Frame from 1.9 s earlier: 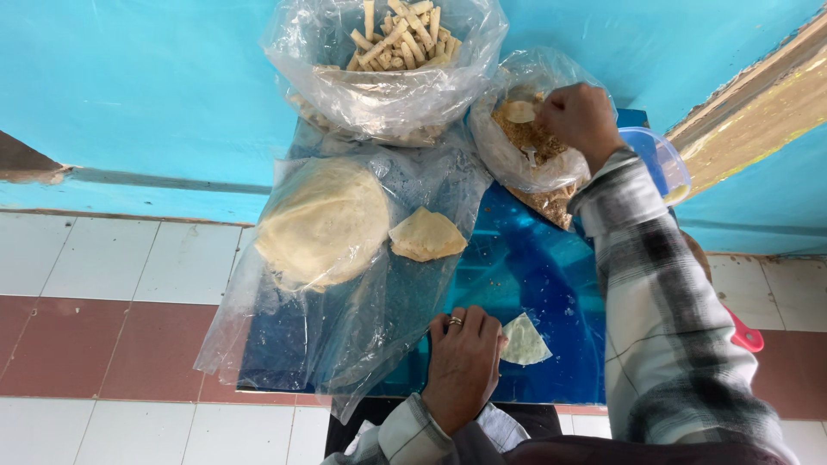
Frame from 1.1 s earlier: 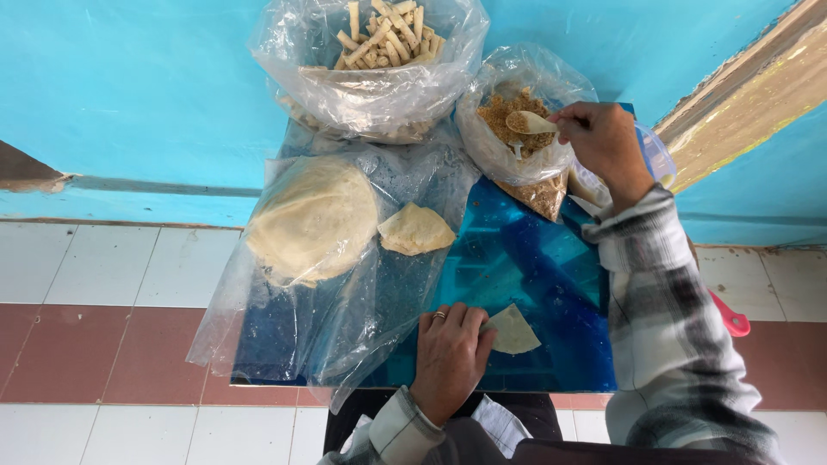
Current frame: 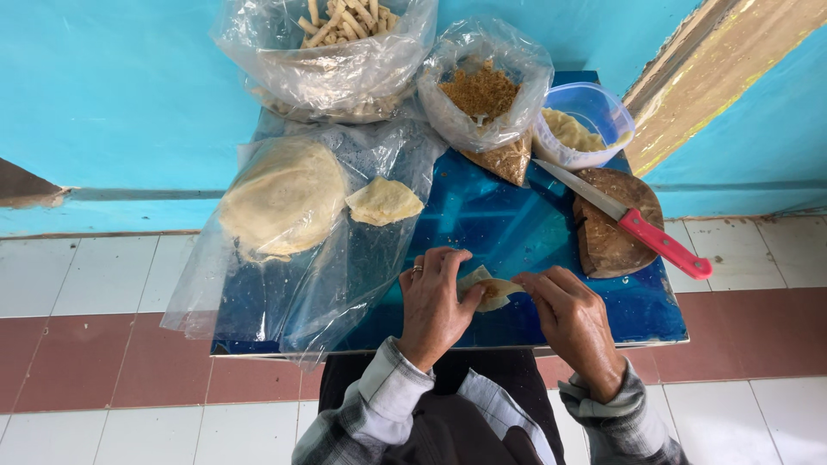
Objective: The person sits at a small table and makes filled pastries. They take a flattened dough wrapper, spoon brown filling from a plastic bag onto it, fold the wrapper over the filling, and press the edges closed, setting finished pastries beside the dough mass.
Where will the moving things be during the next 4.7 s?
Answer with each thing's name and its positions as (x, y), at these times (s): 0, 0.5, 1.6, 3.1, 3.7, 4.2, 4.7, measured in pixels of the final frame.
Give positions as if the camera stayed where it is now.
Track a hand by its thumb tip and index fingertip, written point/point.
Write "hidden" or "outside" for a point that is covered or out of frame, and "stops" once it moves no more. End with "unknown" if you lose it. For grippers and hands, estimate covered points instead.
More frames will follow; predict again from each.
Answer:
left hand: (481, 290)/(467, 253) (472, 306)/(468, 295) (481, 308)/(469, 275) (479, 328)/(479, 304) (476, 311)/(478, 298) (477, 302)/(479, 287) (473, 308)/(474, 295)
right hand: (531, 290)/(519, 277) (540, 298)/(524, 281) (542, 301)/(528, 288) (499, 326)/(511, 307) (487, 325)/(487, 310) (487, 313)/(495, 302) (490, 306)/(487, 300)

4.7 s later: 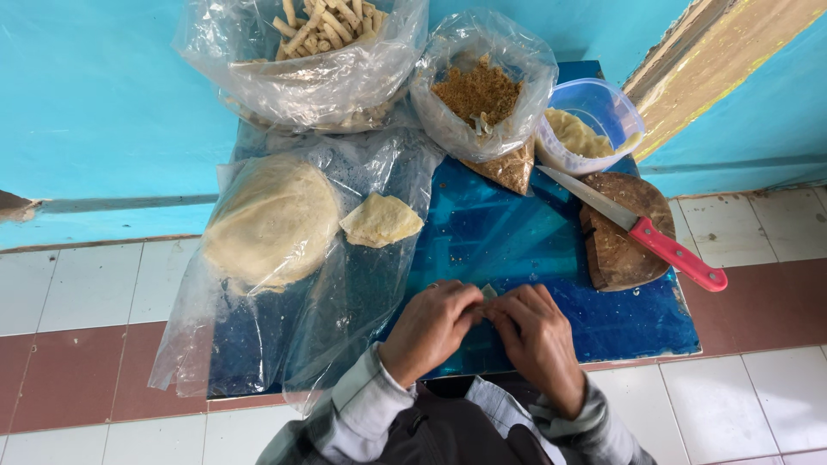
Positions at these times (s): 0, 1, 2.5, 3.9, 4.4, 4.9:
triangular dough wrapper: hidden hidden (376, 216) (467, 303) stops
left hand: (474, 315)/(476, 303) (470, 304)/(475, 297) (372, 248)/(367, 228) (441, 319)/(446, 306) (446, 320)/(447, 307) (454, 320)/(457, 303)
right hand: (492, 313)/(489, 307) (491, 315)/(492, 300) (391, 221)/(384, 197) (570, 161)/(576, 132) (574, 176)/(585, 154) (537, 259)/(515, 247)

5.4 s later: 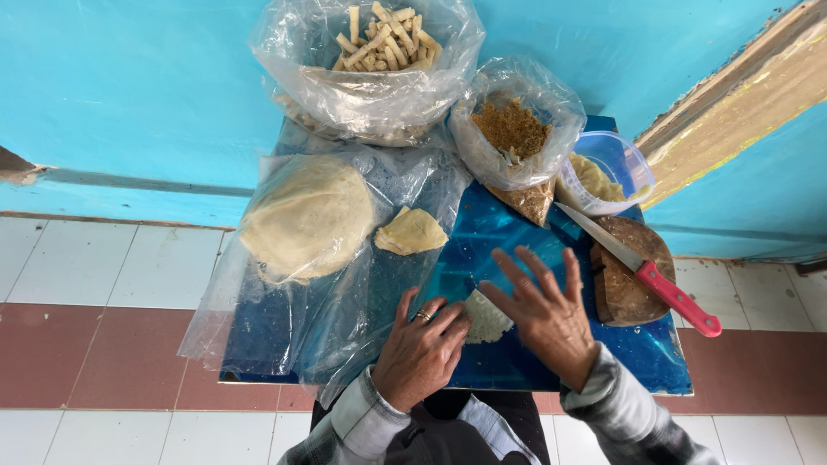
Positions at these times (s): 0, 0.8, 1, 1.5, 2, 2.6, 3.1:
left hand: (461, 342)/(467, 321) (461, 341)/(463, 322) (463, 344)/(464, 323) (464, 341)/(465, 322) (467, 340)/(467, 325) (432, 310)/(438, 292) (455, 357)/(462, 337)
right hand: (515, 305)/(485, 287) (525, 290)/(500, 284) (519, 314)/(485, 304) (497, 190)/(480, 163) (592, 211)/(606, 185) (547, 241)/(533, 191) (497, 363)/(481, 325)

